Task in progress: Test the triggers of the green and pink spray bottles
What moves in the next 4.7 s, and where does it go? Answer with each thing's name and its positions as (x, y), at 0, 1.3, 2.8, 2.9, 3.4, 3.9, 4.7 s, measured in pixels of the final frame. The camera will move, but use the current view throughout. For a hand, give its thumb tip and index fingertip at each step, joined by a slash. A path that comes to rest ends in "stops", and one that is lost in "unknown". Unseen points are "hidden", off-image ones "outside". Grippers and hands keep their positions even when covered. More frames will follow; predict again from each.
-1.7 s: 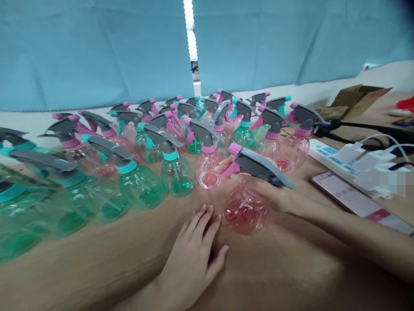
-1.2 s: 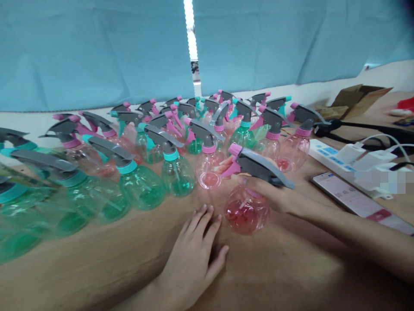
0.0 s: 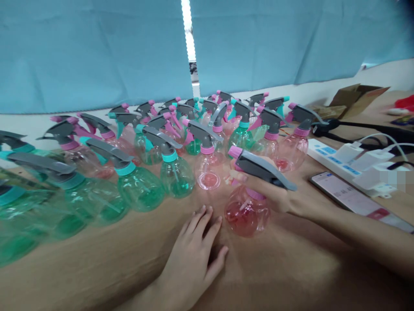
pink spray bottle with grey head: (250, 197) (248, 196) (250, 198) (250, 198) (249, 197) (248, 181) (246, 167)

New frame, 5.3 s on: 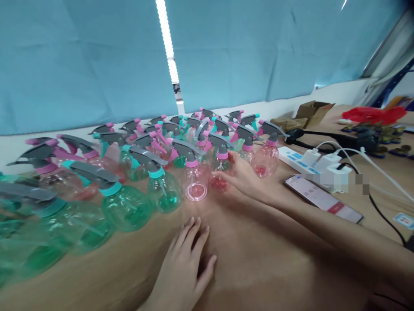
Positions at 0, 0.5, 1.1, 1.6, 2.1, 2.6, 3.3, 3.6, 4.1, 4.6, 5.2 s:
pink spray bottle with grey head: (246, 151) (246, 151) (252, 157) (261, 206) (229, 248) (225, 257) (230, 230) (230, 229) (228, 228) stops
left hand: (211, 256)/(210, 231) (208, 252)/(208, 226) (207, 242)/(208, 221) (232, 242)/(220, 211) (243, 282)/(220, 225) (224, 279)/(211, 231) (213, 264)/(208, 232) stops
right hand: (216, 173)/(223, 154) (253, 160)/(257, 153) (242, 160)/(249, 153) (251, 214)/(253, 197) (217, 257)/(206, 215) (204, 226)/(221, 222) (214, 203)/(220, 210) (215, 204)/(221, 206) (215, 206)/(218, 203) (213, 206)/(215, 202) (213, 208)/(224, 204)

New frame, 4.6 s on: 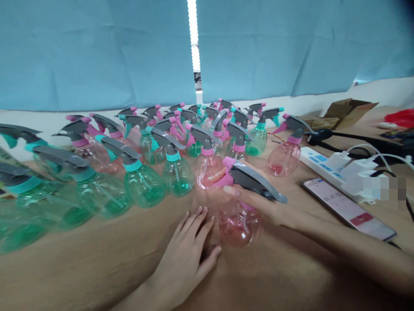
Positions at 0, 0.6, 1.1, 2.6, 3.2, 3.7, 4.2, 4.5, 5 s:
right hand: (228, 189)/(229, 186) (227, 191)/(238, 190) unknown

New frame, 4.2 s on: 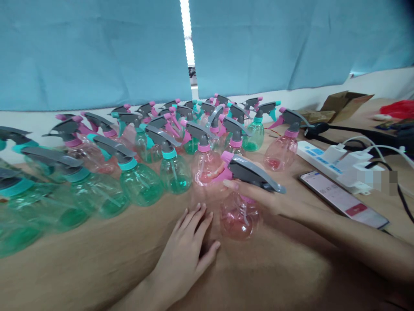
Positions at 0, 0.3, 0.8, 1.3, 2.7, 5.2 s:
left hand: (217, 242)/(214, 216) (217, 242)/(214, 215) (217, 242)/(214, 215) (216, 242)/(214, 216) (216, 242)/(214, 215) (229, 242)/(218, 198)
right hand: (228, 188)/(242, 187) (226, 180)/(238, 184) (228, 187)/(241, 185) (229, 177)/(237, 188) (222, 186)/(222, 186) (229, 175)/(229, 180)

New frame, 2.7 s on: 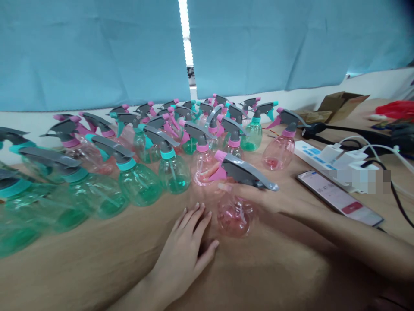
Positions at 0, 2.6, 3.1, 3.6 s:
left hand: (215, 241)/(213, 215) (227, 241)/(216, 198) (222, 241)/(214, 209) (222, 240)/(215, 209)
right hand: (220, 186)/(221, 185) (227, 174)/(227, 179) (229, 178)/(224, 182) (226, 179)/(226, 183)

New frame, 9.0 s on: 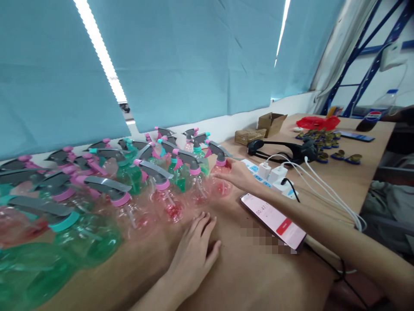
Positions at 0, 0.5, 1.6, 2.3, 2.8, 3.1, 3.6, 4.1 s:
pink spray bottle with grey head: (221, 173) (229, 213) (128, 294) (115, 301) outside outside outside (125, 308)
left hand: (216, 242)/(216, 221) (200, 270)/(204, 244) outside/(142, 294) stops
right hand: (213, 175)/(219, 169) (221, 222)/(227, 207) (107, 276)/(115, 255) (91, 283)/(117, 274) unknown

